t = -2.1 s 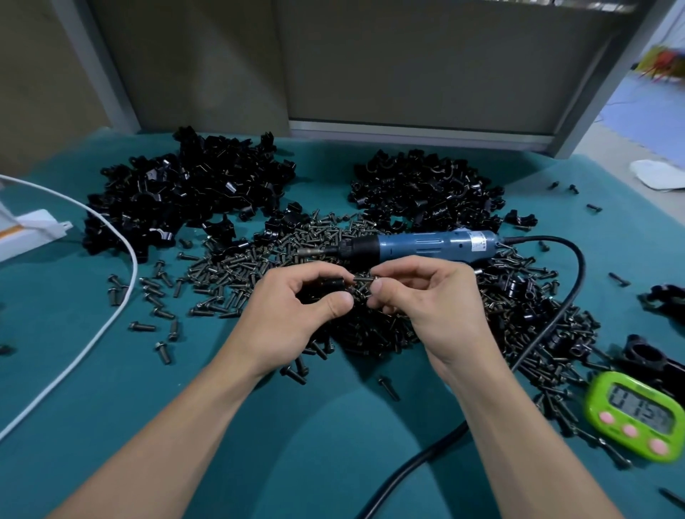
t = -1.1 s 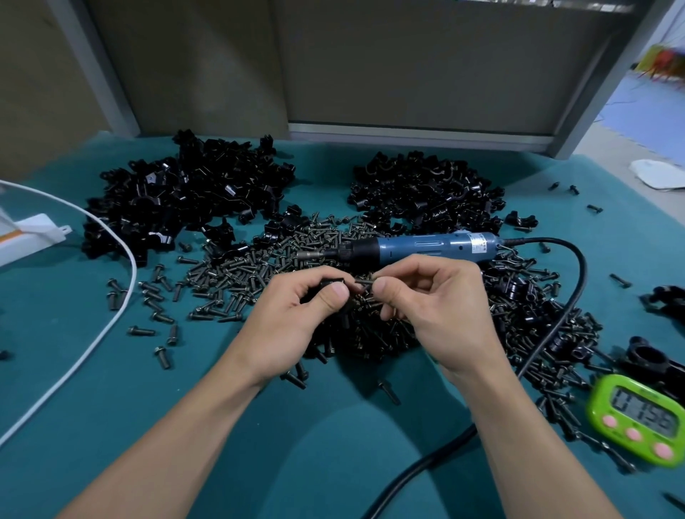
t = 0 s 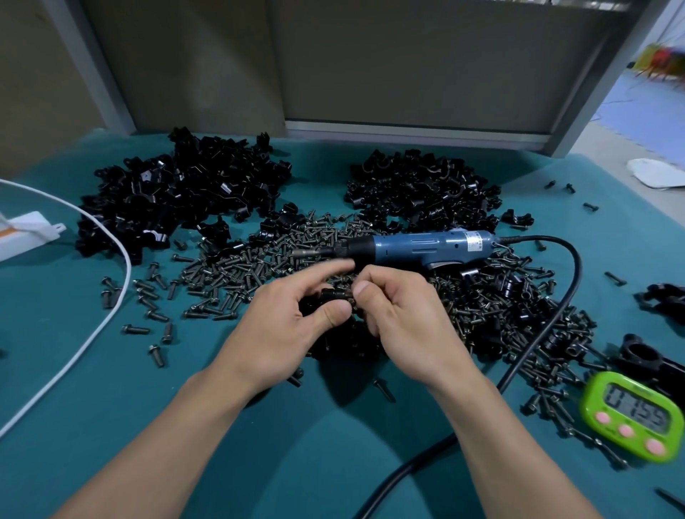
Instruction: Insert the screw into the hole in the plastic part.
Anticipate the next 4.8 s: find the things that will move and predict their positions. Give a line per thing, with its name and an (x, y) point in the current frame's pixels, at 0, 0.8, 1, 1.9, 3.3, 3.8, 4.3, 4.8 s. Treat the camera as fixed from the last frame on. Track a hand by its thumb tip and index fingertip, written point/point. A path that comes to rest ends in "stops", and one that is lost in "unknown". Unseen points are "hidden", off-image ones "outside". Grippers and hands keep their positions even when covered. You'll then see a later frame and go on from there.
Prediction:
black plastic clamp assembly: (326, 300) (324, 298) (322, 300) (319, 298) (305, 262) (331, 283) (334, 290) (291, 284)
left hand: (353, 303)/(356, 264) (345, 306)/(336, 270) (347, 301)/(350, 291) (339, 304)/(343, 293) (323, 271)/(325, 244) (333, 314)/(353, 258) (333, 321)/(351, 269) (296, 255)/(313, 260)
right hand: (357, 285)/(360, 311) (352, 286)/(355, 317) (349, 290)/(346, 312) (344, 291)/(343, 315) (373, 296)/(362, 282) (336, 303)/(338, 266) (344, 309)/(333, 271) (377, 324)/(372, 324)

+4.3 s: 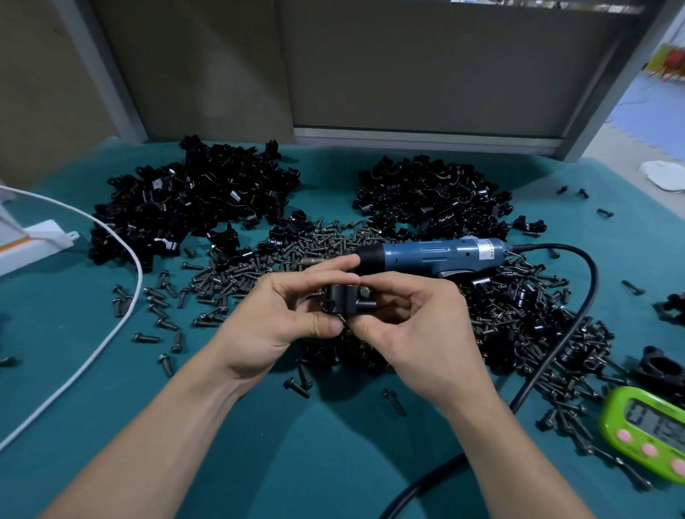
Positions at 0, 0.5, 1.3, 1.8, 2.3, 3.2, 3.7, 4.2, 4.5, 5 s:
black plastic clamp assembly: (345, 300) (301, 293) (331, 297) (338, 306) (336, 306) (328, 310) (333, 310) (348, 321) (334, 308) (332, 317)
dark metal screw: hidden hidden (391, 299) (372, 286) (357, 300) (353, 302) (352, 297) (360, 299) (350, 300) (353, 314)
left hand: (343, 332)/(362, 279) (305, 264)/(323, 269) (333, 292)/(345, 274) (335, 293)/(356, 293) (357, 315)/(353, 293) (351, 317)/(355, 294) (356, 309)/(359, 297) (357, 305)/(353, 300) (362, 325)/(344, 301) (363, 324)/(359, 308)
right hand: (355, 319)/(344, 281) (387, 334)/(382, 334) (396, 309)/(386, 295) (382, 289)/(366, 275) (375, 309)/(363, 299) (363, 291)/(375, 333) (358, 288)/(363, 322) (365, 294)/(374, 320) (358, 292)/(370, 328) (364, 314)/(370, 339)

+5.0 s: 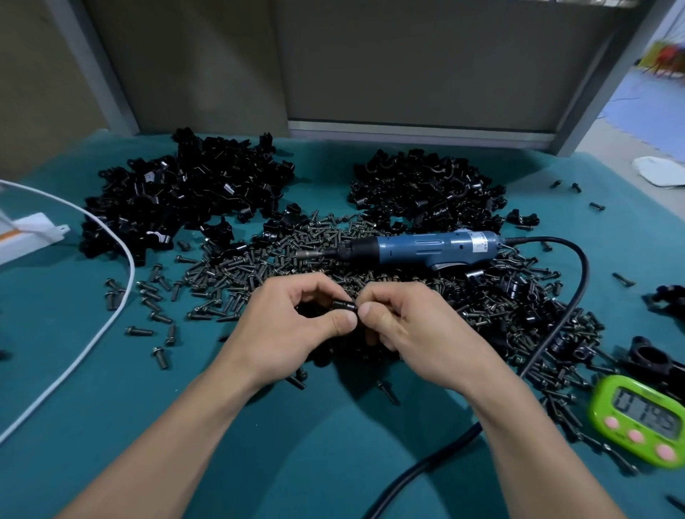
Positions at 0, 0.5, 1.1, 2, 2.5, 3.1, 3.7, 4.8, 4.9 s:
black plastic clamp assembly: (326, 309) (331, 329) (326, 336) (331, 315) (283, 278) (283, 270) (291, 279) (321, 291) (317, 291)
left hand: (357, 315)/(353, 300) (350, 294)/(349, 310) (351, 297)/(340, 326) (341, 297)/(347, 294) (286, 244)/(303, 256) (290, 250)/(297, 244) (306, 256)/(308, 248) (345, 301)/(344, 272) (340, 300)/(340, 277)
right hand: (358, 306)/(364, 331) (349, 314)/(356, 342) (339, 322)/(353, 358) (347, 315)/(349, 305) (378, 306)/(371, 301) (387, 327)/(358, 327) (396, 317)/(394, 318) (350, 288)/(357, 279) (349, 290)/(350, 277)

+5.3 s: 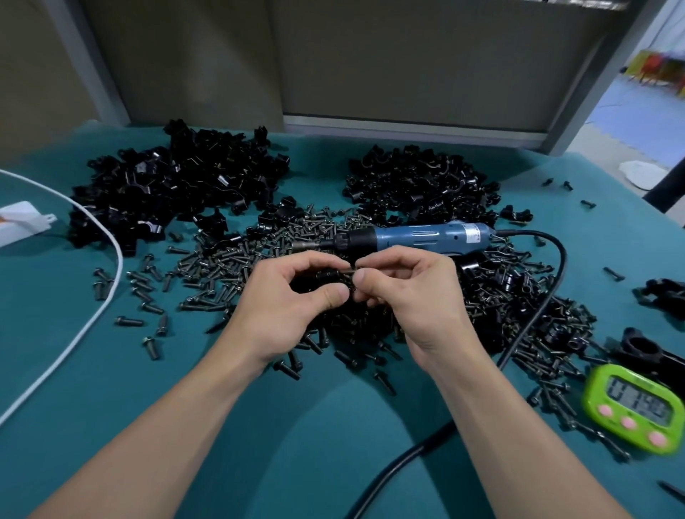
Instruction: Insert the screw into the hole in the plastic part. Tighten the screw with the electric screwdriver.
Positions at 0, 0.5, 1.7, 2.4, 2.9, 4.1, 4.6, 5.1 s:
black plastic clamp assembly: (322, 281) (326, 289) (328, 286) (252, 251) (271, 258) (317, 300) stops
blue electric screwdriver: (410, 240) (410, 240) (410, 240) (404, 241) (405, 234) (473, 251) stops
left hand: (347, 290)/(349, 266) (353, 292)/(367, 269) (351, 294)/(333, 274) (282, 250)/(261, 230) (293, 246)/(284, 254) (346, 312)/(318, 324) (345, 315)/(314, 329) (347, 309)/(300, 333)
right hand: (352, 280)/(357, 270) (351, 263)/(357, 295) (353, 272)/(349, 291) (429, 231)/(436, 255) (401, 216)/(410, 222) (458, 218)/(473, 224) stops

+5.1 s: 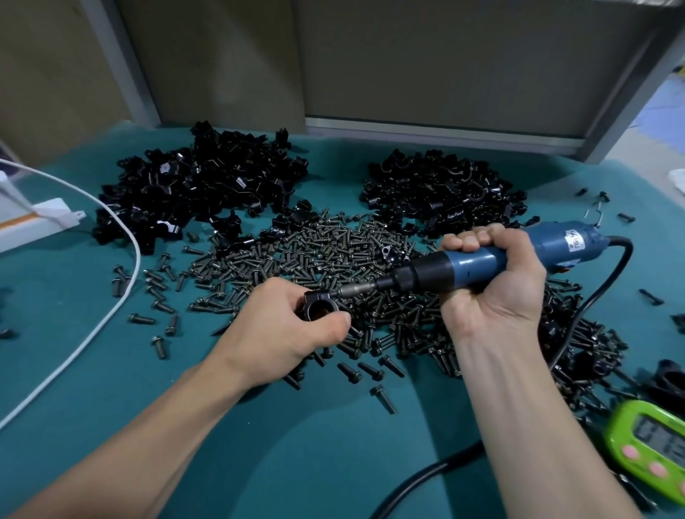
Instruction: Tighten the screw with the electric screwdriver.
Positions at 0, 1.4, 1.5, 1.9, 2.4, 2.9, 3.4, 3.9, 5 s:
black plastic clamp assembly: (318, 306) (303, 312) (305, 313) (313, 305) (308, 307) (300, 302) (309, 268) (335, 277) (627, 301)
blue electric screwdriver: (487, 262) (478, 240) (479, 240) (479, 241) (470, 242) (482, 248) (421, 270) (406, 281) (406, 281)
left hand: (350, 320)/(301, 342) (335, 284)/(310, 327) (348, 285)/(303, 324) (342, 284)/(307, 312) (334, 287)/(299, 313) (324, 278)/(292, 309) (330, 269)/(324, 249) (348, 292)/(337, 239) (665, 284)/(641, 291)
right hand: (475, 228)/(494, 237) (587, 218)/(492, 198) (591, 224)/(495, 199) (574, 230)/(499, 205) (556, 233)/(488, 208) (533, 216)/(498, 209) (422, 237)/(425, 257) (362, 274)/(352, 300) outside

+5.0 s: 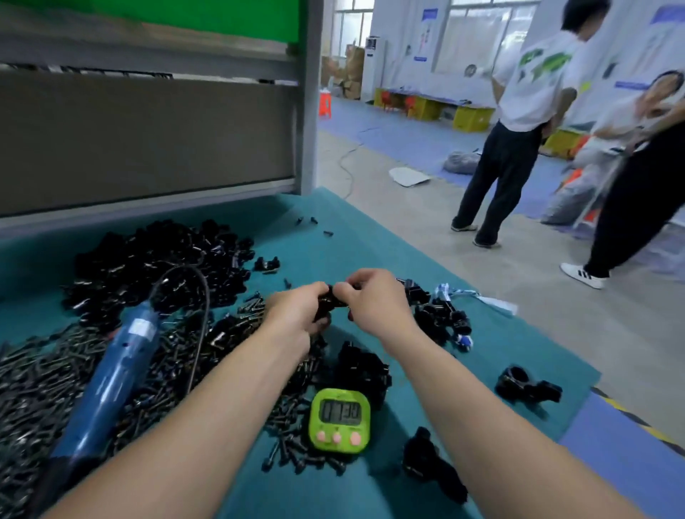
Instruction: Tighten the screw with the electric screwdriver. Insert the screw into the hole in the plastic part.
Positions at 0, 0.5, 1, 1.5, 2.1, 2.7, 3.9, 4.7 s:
black plastic clamp assembly: (330, 301) (344, 292) stops
left hand: (328, 288)/(323, 296) (304, 293)/(310, 261) (36, 292)/(48, 274) outside outside outside outside outside
right hand: (337, 286)/(339, 293) (369, 293)/(354, 278) (97, 318)/(53, 336) outside outside (123, 295)/(126, 292) outside outside

